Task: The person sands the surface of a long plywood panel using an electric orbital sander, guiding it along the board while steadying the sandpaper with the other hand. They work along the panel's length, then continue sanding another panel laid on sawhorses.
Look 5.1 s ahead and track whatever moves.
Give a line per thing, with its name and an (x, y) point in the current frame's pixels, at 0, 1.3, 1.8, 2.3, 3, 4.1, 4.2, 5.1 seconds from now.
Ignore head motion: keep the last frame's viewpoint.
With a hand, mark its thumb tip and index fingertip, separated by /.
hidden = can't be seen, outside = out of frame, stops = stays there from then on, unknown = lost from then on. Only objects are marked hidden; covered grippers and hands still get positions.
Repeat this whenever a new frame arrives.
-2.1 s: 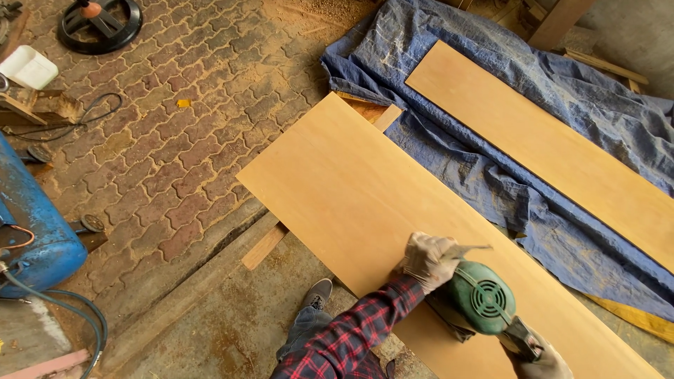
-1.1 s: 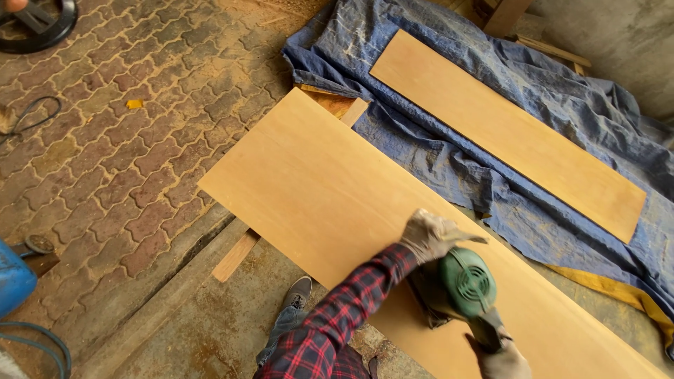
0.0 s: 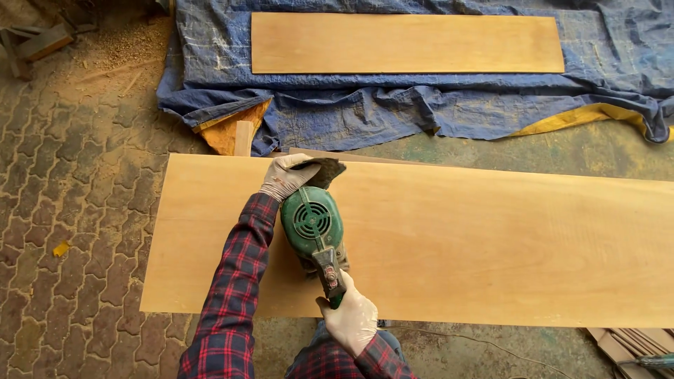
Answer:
green electric orbital sander: (314, 230) (509, 260) (549, 259) (499, 212) (380, 172) (218, 174) (219, 175) (351, 175)
worn piece of sandpaper: (324, 169) (526, 198) (558, 201) (491, 165) (345, 133) (169, 137) (170, 139) (309, 137)
left hand: (334, 172)/(334, 164) (523, 195)/(514, 192) (555, 199)/(543, 197) (483, 164)/(475, 162) (339, 136)/(335, 142) (160, 143)/(158, 145) (161, 146)/(159, 149) (301, 143)/(298, 146)
right hand: (318, 301)/(339, 267) (508, 321)/(527, 304) unknown

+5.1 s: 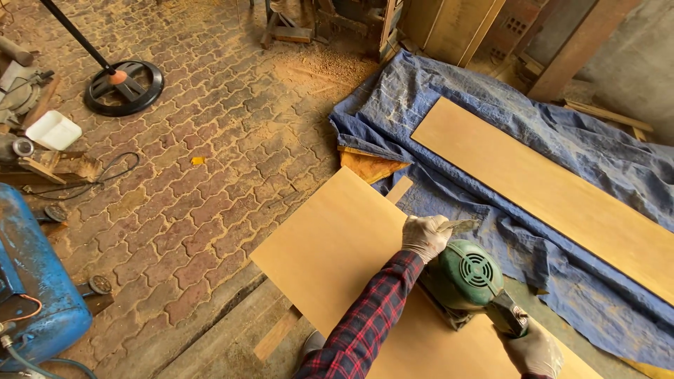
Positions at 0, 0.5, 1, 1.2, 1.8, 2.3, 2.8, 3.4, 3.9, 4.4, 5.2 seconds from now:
green electric orbital sander: (469, 278) (425, 257) (359, 212) (347, 204) (395, 222) (422, 242) (366, 238) (397, 251) (444, 282) (378, 250) (322, 220)
worn piece of sandpaper: (462, 225) (416, 206) (348, 168) (335, 160) (382, 176) (406, 195) (353, 191) (380, 203) (428, 233) (361, 202) (305, 177)
left hand: (452, 226)/(447, 225) (409, 207)/(404, 205) (339, 168)/(336, 169) (327, 159)/(323, 160) (374, 175)/(369, 175) (398, 197)/(392, 198) (344, 191)/(341, 191) (374, 203)/(369, 203) (422, 235)/(418, 234) (356, 202)/(351, 202) (297, 178)/(293, 179)
right hand: (494, 327)/(513, 318) (452, 301)/(471, 297) (396, 246)/(407, 238) (382, 237)/(393, 225) (426, 259)/(441, 249) (454, 278)/(468, 268) (402, 273)/(414, 262) (434, 288)/(446, 275) (472, 320)/(491, 314) (414, 287)/(427, 276) (368, 247)/(371, 233)

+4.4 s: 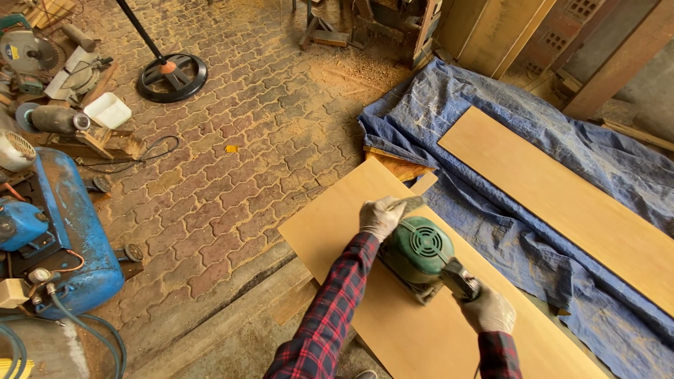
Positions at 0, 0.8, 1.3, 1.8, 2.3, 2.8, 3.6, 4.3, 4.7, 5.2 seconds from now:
green electric orbital sander: (421, 253) (368, 216) (422, 233) (475, 276) (446, 274) (396, 248) (365, 219) (330, 203) (358, 213) (422, 238)
worn piece of sandpaper: (411, 203) (355, 172) (409, 186) (461, 227) (437, 224) (389, 201) (361, 175) (325, 161) (353, 170) (417, 189)
left hand: (405, 202)/(400, 202) (348, 173)/(343, 173) (402, 185)/(398, 185) (456, 229)/(449, 228) (434, 223)/(426, 224) (383, 200)/(378, 200) (353, 173)/(350, 174) (318, 160)/(316, 160) (345, 169)/(342, 169) (411, 188)/(405, 189)
right hand: (453, 295)/(467, 285) (411, 248)/(414, 235) (455, 271)/(469, 264) (503, 319)/(522, 311) (474, 323)/(493, 317) (427, 291)/(439, 283) (395, 259)/(406, 253) (360, 238)/(368, 231) (393, 250)/(401, 243) (447, 282)/(464, 276)

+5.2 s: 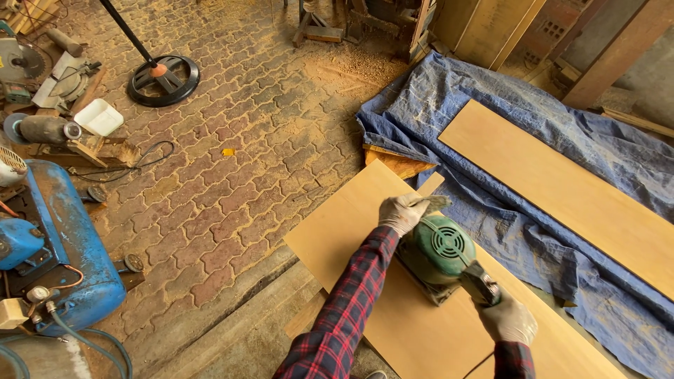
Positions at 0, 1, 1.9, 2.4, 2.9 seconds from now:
green electric orbital sander: (441, 253) (456, 277) (339, 233) (311, 219) (330, 226)
worn piece of sandpaper: (435, 202) (449, 223) (331, 184) (303, 172) (322, 179)
left hand: (428, 201)/(422, 201) (445, 223)/(437, 223) (321, 184)/(316, 183) (293, 173)/(289, 174) (312, 180)/(308, 180)
right hand: (470, 299)/(487, 290) (480, 328)/(503, 325) (378, 270)/(384, 260) (354, 252)/(360, 247) (371, 263)/(378, 255)

